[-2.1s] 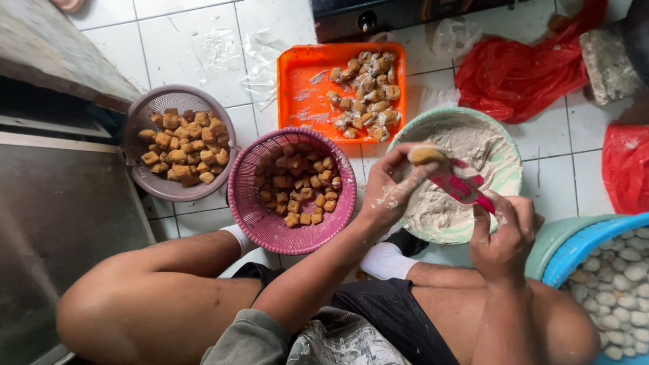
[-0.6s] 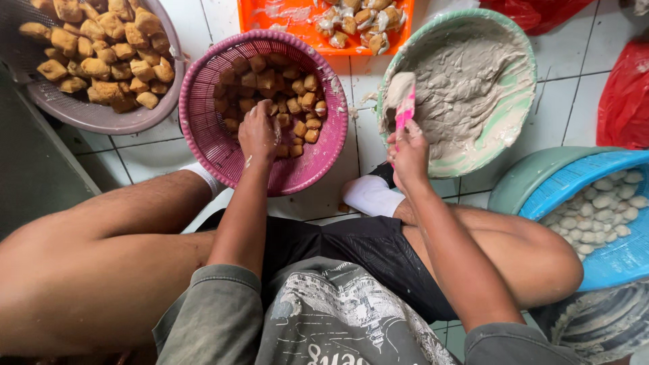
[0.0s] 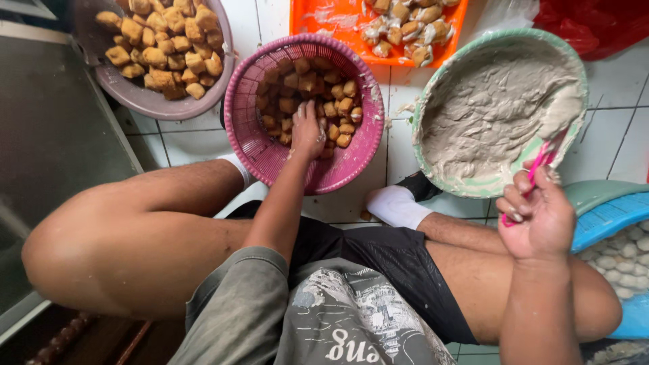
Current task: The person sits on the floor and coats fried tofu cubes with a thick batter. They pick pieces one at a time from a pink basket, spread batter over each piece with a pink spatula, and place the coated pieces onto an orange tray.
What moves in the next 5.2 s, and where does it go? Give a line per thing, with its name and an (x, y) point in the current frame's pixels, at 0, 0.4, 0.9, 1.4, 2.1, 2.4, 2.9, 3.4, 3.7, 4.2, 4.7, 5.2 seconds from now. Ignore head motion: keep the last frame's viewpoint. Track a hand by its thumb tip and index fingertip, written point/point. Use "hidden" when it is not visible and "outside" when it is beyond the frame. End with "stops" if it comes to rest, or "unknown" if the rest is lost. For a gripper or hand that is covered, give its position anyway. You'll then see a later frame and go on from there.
pink spatula: (542, 160) (535, 148) (548, 168) (545, 163) (542, 163) (500, 158) (514, 169) (548, 143) (592, 159) (462, 162) (439, 142) (546, 161)
fried tofu cube: hidden hidden (494, 171) (492, 176) (467, 179) (454, 134) (471, 147) (395, 117) hidden hidden hidden hidden
left hand: (325, 115)/(314, 94) (323, 119)/(323, 112) (488, 168)/(497, 155) (490, 178)/(491, 159) (465, 175)/(468, 173) (465, 141)/(457, 130) (479, 172)/(480, 123) (407, 114)/(407, 114) (367, 26)/(362, 12) (327, 151)/(325, 129) (319, 144)/(318, 132) (301, 154)/(303, 133)
right hand: (544, 168)/(532, 165) (528, 167)/(515, 163) (495, 185)/(495, 175) (495, 184)/(490, 176) (495, 188)/(496, 181) (502, 179)/(476, 195) (525, 183)/(533, 167) (542, 178)/(524, 164) (586, 184)/(549, 168) (471, 185)/(471, 177) (432, 164)/(429, 148) (538, 179)/(533, 175)

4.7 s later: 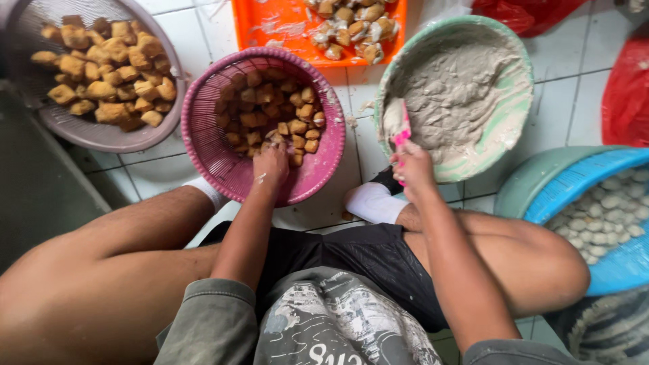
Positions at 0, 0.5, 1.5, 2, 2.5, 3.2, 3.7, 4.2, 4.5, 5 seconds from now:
pink spatula: (402, 132) (495, 136) (542, 151) (529, 149) (488, 143) (483, 133) (528, 130) (412, 152) (402, 152) (483, 141)
fried tofu cube: hidden hidden (484, 162) (470, 171) (458, 117) (394, 95) hidden hidden hidden hidden
left hand: (287, 151)/(284, 140) (271, 163)/(269, 142) (493, 156)/(472, 166) (463, 158)/(465, 163) (453, 114)/(449, 115) (400, 115)/(388, 84) (310, 26)/(296, 8) (268, 160)/(255, 138) (250, 149)/(248, 130) (259, 148)/(258, 141)
right hand: (398, 154)/(394, 139) (491, 154)/(486, 151) (498, 167)/(499, 163) (493, 166)/(491, 163) (484, 166)/(456, 155) (490, 156)/(490, 142) (516, 149)/(489, 136) (422, 172)/(424, 168) (415, 170)/(418, 169) (482, 169)/(473, 156)

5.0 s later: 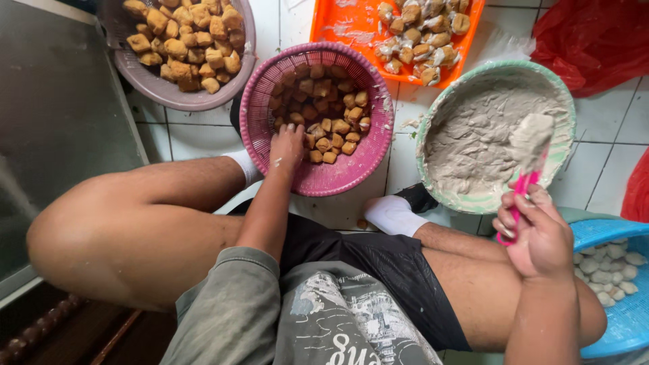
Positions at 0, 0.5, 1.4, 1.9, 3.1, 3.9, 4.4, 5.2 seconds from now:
pink spatula: (529, 172) (554, 176) (569, 197) (578, 195) (561, 195) (556, 179) (532, 174) (535, 169)
fried tofu cube: hidden (460, 154) (510, 194) (508, 204) (504, 154) (535, 159) (491, 124) outside
left hand: (302, 136)/(302, 130) (441, 164)/(459, 151) (514, 193)/(513, 180) (505, 196)/(505, 190) (505, 157)/(502, 151) (520, 173)/(535, 137) (483, 145)/(492, 65) (396, 0)/outside
right hand: (522, 199)/(516, 185) (511, 192)/(516, 187) (514, 207)/(522, 199) (534, 203)/(530, 205) (556, 207)/(514, 202) (559, 195)/(566, 179) (533, 195)/(539, 182) (523, 192)/(506, 180)

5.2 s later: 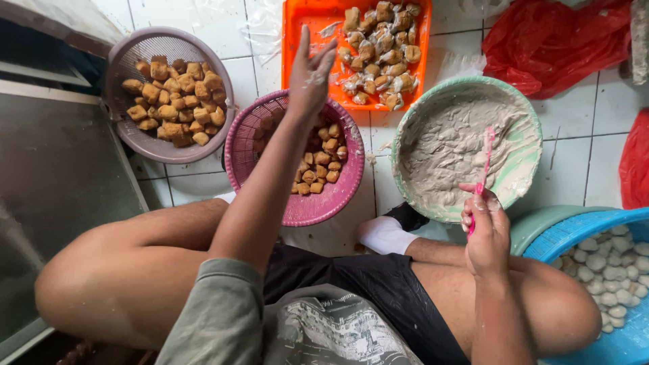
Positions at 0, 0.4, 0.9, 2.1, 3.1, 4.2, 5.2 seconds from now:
pink spatula: (484, 172) (424, 174) (415, 162) (519, 173) (520, 188) (540, 193) (499, 182)
fried tofu cube: hidden hidden hidden hidden (440, 176) (475, 192) (460, 153)
left hand: (332, 49)/(302, 25) (309, 176)/(300, 153) (301, 182)/(300, 169) (286, 150)/(276, 133) (442, 176)/(436, 164) (474, 188)/(473, 191) (471, 173)/(465, 145)
right hand: (477, 195)/(462, 186) (435, 196)/(435, 187) (412, 178)/(408, 170) (505, 182)/(499, 181) (480, 197)/(486, 197) (492, 204)/(489, 199) (508, 196)/(518, 185)

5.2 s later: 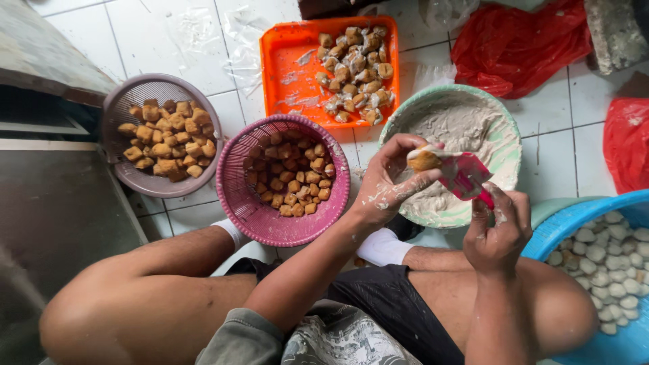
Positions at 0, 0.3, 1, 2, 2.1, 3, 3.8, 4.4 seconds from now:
pink spatula: (469, 182) (498, 166) (421, 181) (441, 142) (448, 143) (461, 166) (480, 174) (454, 182)
fried tofu cube: (424, 160) (375, 167) hidden hidden hidden hidden hidden hidden
fried tofu cube: hidden hidden hidden hidden hidden (303, 159) (437, 197) (408, 157)
left hand: (436, 177)/(428, 152) (383, 169)/(380, 160) (289, 161)/(272, 142) (272, 183)/(262, 175) (272, 186)/(263, 179) (310, 160)/(304, 155) (429, 190)/(430, 190) (396, 162)/(407, 162)
right hand: (477, 195)/(487, 184) (497, 189)/(494, 182) (428, 202)/(428, 189) (439, 160)/(435, 155) (450, 164)/(443, 161) (450, 187)/(446, 186) (447, 202)/(453, 196) (459, 200)/(432, 202)

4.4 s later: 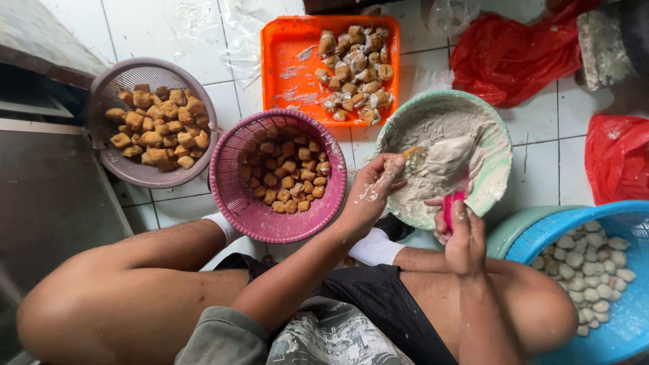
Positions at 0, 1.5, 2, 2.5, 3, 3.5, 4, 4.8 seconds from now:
pink spatula: (454, 185) (430, 179) (530, 190) (527, 183) (486, 154) (458, 168) stops
fried tofu cube: (411, 158) (418, 155) (351, 94) hidden hidden hidden hidden hidden
fried tofu cube: hidden hidden hidden hidden hidden (418, 193) (414, 193) (407, 182)
left hand: (400, 163)/(409, 163) (415, 166)/(417, 144) (351, 113)/(349, 106) (277, 140)/(275, 141) (281, 155)/(274, 155) (413, 192)/(426, 184) (413, 201)/(409, 182) (392, 181)/(404, 181)
right hand: (458, 203)/(432, 203) (448, 205)/(431, 200) (528, 216)/(496, 210) (541, 193)/(510, 193) (478, 176)/(466, 176) (426, 196)/(432, 187) (425, 199)/(427, 193) (431, 191)/(424, 186)

